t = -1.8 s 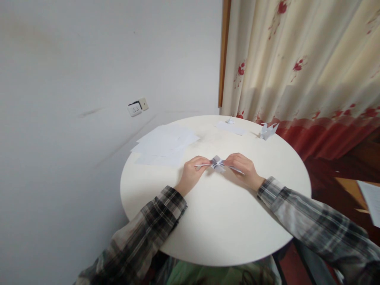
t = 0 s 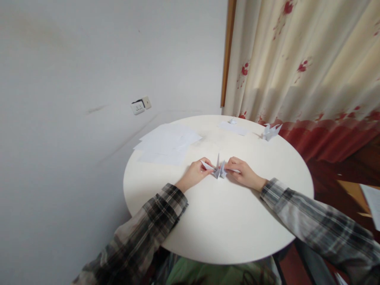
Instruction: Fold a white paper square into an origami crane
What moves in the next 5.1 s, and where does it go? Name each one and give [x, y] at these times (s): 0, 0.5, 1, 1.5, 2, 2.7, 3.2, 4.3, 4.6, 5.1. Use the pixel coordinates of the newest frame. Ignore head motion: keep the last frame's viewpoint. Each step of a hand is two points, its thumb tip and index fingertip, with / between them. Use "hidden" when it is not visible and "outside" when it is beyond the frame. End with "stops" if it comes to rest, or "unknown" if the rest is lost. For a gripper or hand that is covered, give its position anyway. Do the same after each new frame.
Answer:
white origami crane: [219, 169] [219, 169] [219, 169] [220, 163] [218, 168] [221, 169] [223, 158] stops
left hand: [213, 171]/[212, 167] [213, 171]/[211, 168] [213, 171]/[211, 168] [212, 161]/[212, 163] [211, 161]/[216, 156] [218, 160]/[217, 157] [215, 161]/[220, 161] [219, 162]/[220, 161] stops
right hand: [229, 170]/[219, 170] [230, 170]/[221, 172] [227, 170]/[220, 171] [227, 160]/[226, 158] [224, 164]/[224, 162] [227, 155]/[224, 148] [220, 162]/[220, 161] [223, 158]/[223, 160] stops

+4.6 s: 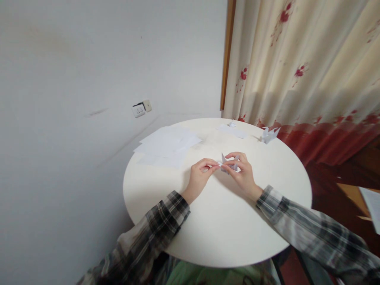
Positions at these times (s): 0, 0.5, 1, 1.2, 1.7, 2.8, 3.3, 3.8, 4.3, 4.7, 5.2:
white origami crane: [225, 165] [223, 165] [222, 166] [223, 168] [223, 169] [223, 170] [223, 170] [225, 172] [225, 171] [225, 171] [219, 169]
right hand: [223, 166]/[222, 167] [222, 167]/[221, 166] [222, 168]/[220, 167] [222, 168]/[220, 168] [223, 165]/[222, 166] [221, 167]/[220, 167] [221, 166]/[220, 167] [223, 165]/[223, 167] [222, 167]/[222, 169] [223, 165]/[223, 167] [231, 159]/[226, 152]

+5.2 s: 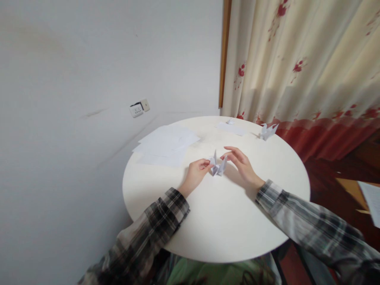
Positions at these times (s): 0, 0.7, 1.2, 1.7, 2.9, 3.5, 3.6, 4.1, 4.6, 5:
white origami crane: [218, 166] [216, 168] [218, 165] [219, 164] [219, 164] [220, 164] [220, 164] [216, 162] [214, 161] [211, 160]
left hand: [215, 164]/[213, 165] [215, 169]/[211, 169] [212, 166]/[209, 157] [217, 169]/[215, 164] [220, 173]/[220, 170] [221, 174]/[221, 172] [221, 174]/[221, 173] [217, 169]/[216, 169] [216, 169]/[217, 168] [214, 169]/[216, 167]
right hand: [229, 156]/[224, 148] [223, 167]/[223, 167] [223, 165]/[223, 166] [228, 162]/[228, 160] [225, 159]/[222, 156] [225, 157]/[225, 159] [225, 157]/[226, 159] [223, 162]/[224, 156] [221, 165]/[217, 165] [219, 169]/[218, 168]

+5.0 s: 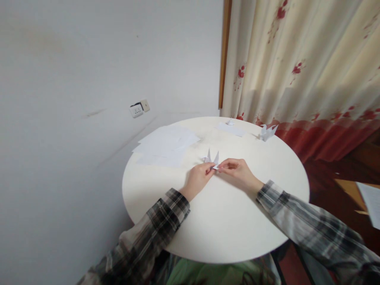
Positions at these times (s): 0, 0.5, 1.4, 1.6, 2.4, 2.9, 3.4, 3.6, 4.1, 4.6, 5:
left hand: [214, 170]/[216, 168] [211, 172]/[216, 170] [212, 160]/[210, 161] [211, 160]/[208, 160] [209, 162]/[210, 163] [215, 162]/[207, 162] [210, 164]/[204, 157] [208, 165]/[205, 158] [213, 167]/[207, 159] [210, 165]/[210, 161] [209, 163]/[211, 163]
right hand: [219, 170]/[218, 169] [224, 172]/[218, 172] [225, 167]/[223, 166] [223, 168]/[222, 167] [226, 176]/[217, 174] [224, 163]/[227, 157] [219, 170]/[221, 165] [219, 169]/[217, 170] [221, 167]/[219, 168] [221, 168]/[221, 168] [218, 168]/[220, 172]

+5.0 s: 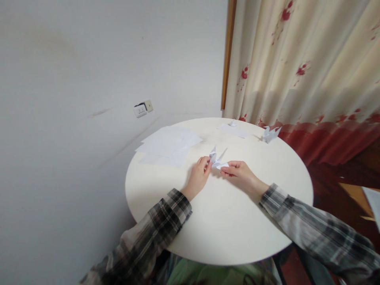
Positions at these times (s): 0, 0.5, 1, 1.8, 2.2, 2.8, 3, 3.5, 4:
white origami crane: [217, 161] [217, 163] [218, 164] [218, 162] [217, 162] [217, 170] [218, 174] [220, 170] [219, 169]
left hand: [212, 164]/[213, 163] [215, 163]/[214, 165] [212, 165]/[214, 166] [214, 165]/[215, 167] [216, 164]/[214, 166] [216, 170]/[213, 171] stops
right hand: [221, 168]/[222, 172] [223, 168]/[222, 171] [220, 174]/[221, 176] [222, 168]/[222, 172] [224, 170]/[225, 179] [229, 180]/[229, 182] [229, 180]/[229, 182] [229, 174]/[226, 180] [226, 173]/[227, 183]

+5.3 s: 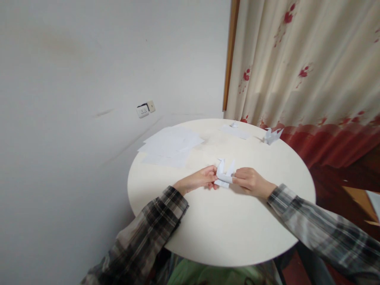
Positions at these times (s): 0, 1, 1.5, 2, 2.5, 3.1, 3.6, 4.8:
left hand: [221, 177]/[218, 177] [219, 176]/[218, 180] [217, 170]/[214, 174] [218, 179]/[217, 179] [223, 182]/[222, 180] [224, 175]/[221, 175] [225, 179]/[222, 177] [222, 175]/[221, 173]
right hand: [236, 182]/[229, 183] [234, 183]/[232, 186] [243, 173]/[233, 169] [236, 171]/[231, 166] [237, 172]/[230, 171] [233, 168]/[231, 172] [233, 174]/[228, 172] [231, 173]/[227, 177]

